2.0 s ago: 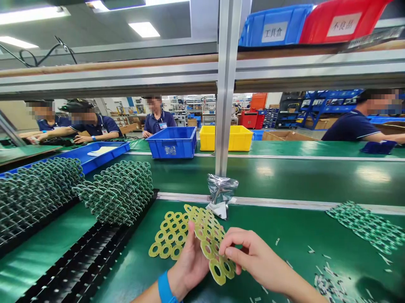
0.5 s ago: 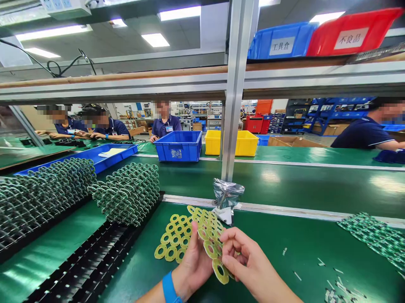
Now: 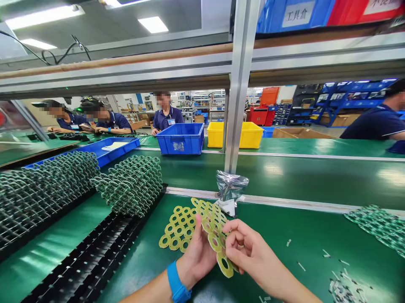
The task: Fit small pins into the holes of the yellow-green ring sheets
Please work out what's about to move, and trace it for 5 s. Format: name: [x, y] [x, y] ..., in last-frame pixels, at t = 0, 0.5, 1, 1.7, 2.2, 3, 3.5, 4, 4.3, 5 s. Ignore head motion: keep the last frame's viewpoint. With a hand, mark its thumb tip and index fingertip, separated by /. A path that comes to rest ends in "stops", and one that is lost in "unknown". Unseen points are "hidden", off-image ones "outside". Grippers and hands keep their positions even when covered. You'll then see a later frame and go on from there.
yellow-green ring sheet with pins: [214, 232] [215, 230] [216, 229] [214, 224] [193, 226] [54, 205] [80, 206] [108, 203] [111, 203] [115, 202]
left hand: [199, 215]/[225, 219] [200, 215]/[223, 221] [201, 215]/[221, 220] [186, 208]/[218, 206] [130, 220]/[202, 211] [60, 217]/[68, 208] [88, 221]/[92, 222] [102, 213]/[106, 213] stops
right hand: [224, 249]/[224, 237] [232, 248]/[224, 245] [231, 248]/[233, 261] [259, 250]/[263, 251] unknown

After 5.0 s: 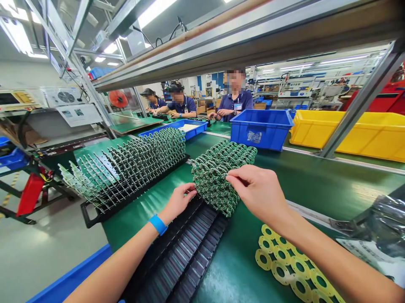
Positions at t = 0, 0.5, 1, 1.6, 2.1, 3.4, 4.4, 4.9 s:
yellow-green ring sheet with pins: [215, 187] [217, 185] [218, 186] [219, 185] [221, 185] [218, 188] [314, 215] [314, 215]
left hand: [198, 191]/[198, 191] [199, 192]/[199, 192] [199, 193]/[199, 192] [199, 193]/[198, 194] [199, 192]/[198, 192] [198, 192]/[198, 193] [186, 192]/[178, 175] outside/[380, 255]
right hand: [232, 176]/[226, 182] [232, 178]/[227, 183] [232, 179]/[228, 180] [234, 184]/[229, 180] [237, 194]/[238, 204] [237, 204]/[234, 211] [337, 264]/[328, 273] outside

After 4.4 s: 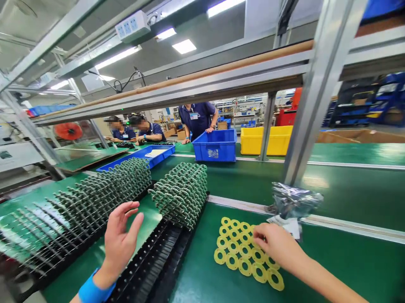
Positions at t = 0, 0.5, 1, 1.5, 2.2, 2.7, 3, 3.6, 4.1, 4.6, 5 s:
silver anti-static bag with white label: [293, 209] [293, 209] [299, 212] [357, 218] [365, 205] [341, 201] [344, 205] [398, 250] outside outside outside
left hand: [143, 216]/[134, 203] [268, 253]/[266, 220] [321, 238]/[287, 201] [343, 239]/[335, 200] [325, 207]/[311, 198] [336, 207]/[316, 194] [337, 210]/[313, 194] [369, 233]/[348, 219] outside outside unknown
right hand: [259, 237]/[256, 246] outside/[310, 302] [388, 235]/[373, 209] outside outside outside outside outside outside outside unknown

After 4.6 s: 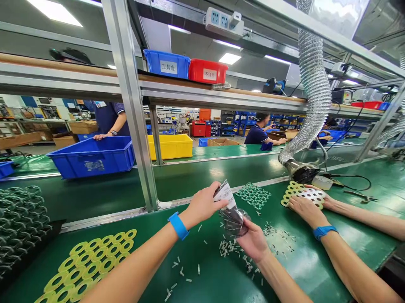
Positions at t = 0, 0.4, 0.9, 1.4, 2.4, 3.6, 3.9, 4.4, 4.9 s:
silver anti-static bag with white label: [230, 210] [241, 203] [244, 199] [246, 194] [249, 190] [229, 185] [225, 191] [228, 200] [232, 204]
left hand: [228, 203]/[223, 192] [247, 188]/[241, 179] [247, 185]/[242, 180] [244, 181]/[241, 177] [236, 178]/[235, 173] [216, 171]/[216, 175] [216, 180]/[216, 184] [217, 192]/[218, 195] [217, 183]/[217, 190]
right hand: [242, 217]/[236, 213] [255, 211]/[248, 209] [252, 211]/[253, 209] [253, 211]/[251, 210] [252, 214]/[251, 210] [243, 225]/[242, 206] [249, 217]/[246, 206] [243, 195]/[241, 196] [252, 190]/[246, 181]

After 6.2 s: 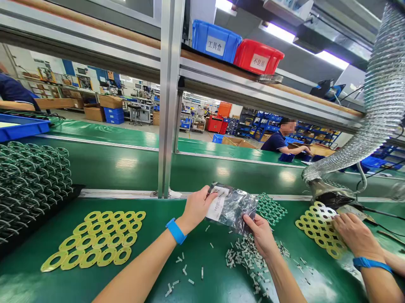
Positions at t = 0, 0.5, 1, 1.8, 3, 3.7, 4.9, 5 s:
silver anti-static bag with white label: [232, 208] [185, 192] [157, 206] [161, 204] [166, 213] stops
pile of small white pins: [249, 256] [251, 254] [250, 246] stops
left hand: [217, 193]/[212, 200] [170, 187]/[170, 188] [145, 204]/[143, 201] [142, 206]/[144, 200] [128, 214]/[150, 202] [148, 218]/[155, 207] [173, 276]/[187, 246] [173, 276]/[187, 246]
right hand: [245, 215]/[238, 212] [252, 246]/[249, 230] [260, 215]/[258, 212] [249, 226]/[248, 220] [266, 212]/[266, 205] [254, 243]/[252, 232] [249, 225]/[246, 227] [245, 225]/[244, 228]

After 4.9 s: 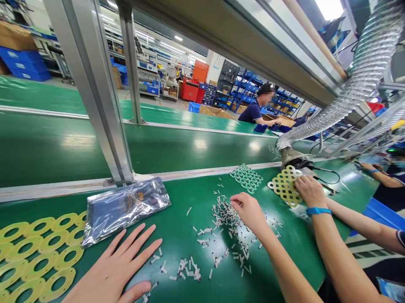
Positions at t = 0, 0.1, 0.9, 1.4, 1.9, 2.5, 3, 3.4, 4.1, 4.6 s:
small clump of white pins: hidden [225, 202] [207, 214] [194, 222] [192, 222] [193, 224] [191, 224] [192, 224] [193, 225] [196, 230]
left hand: [146, 283]/[162, 245] [147, 283]/[162, 244] [157, 255]/[164, 249] [191, 221]/[195, 222] [188, 217]/[190, 220] [192, 226]/[192, 224] [186, 225]/[189, 227] [187, 223]/[185, 227] [185, 223]/[190, 222] [185, 221]/[191, 220]
right hand: [232, 202]/[229, 204] [228, 202]/[227, 205] [207, 210]/[207, 214] [196, 218]/[196, 222] [195, 222]/[195, 225] [194, 224]/[192, 222] [192, 225]/[193, 220] [194, 226]/[195, 225] [199, 224]/[200, 225] [202, 225]/[205, 230]

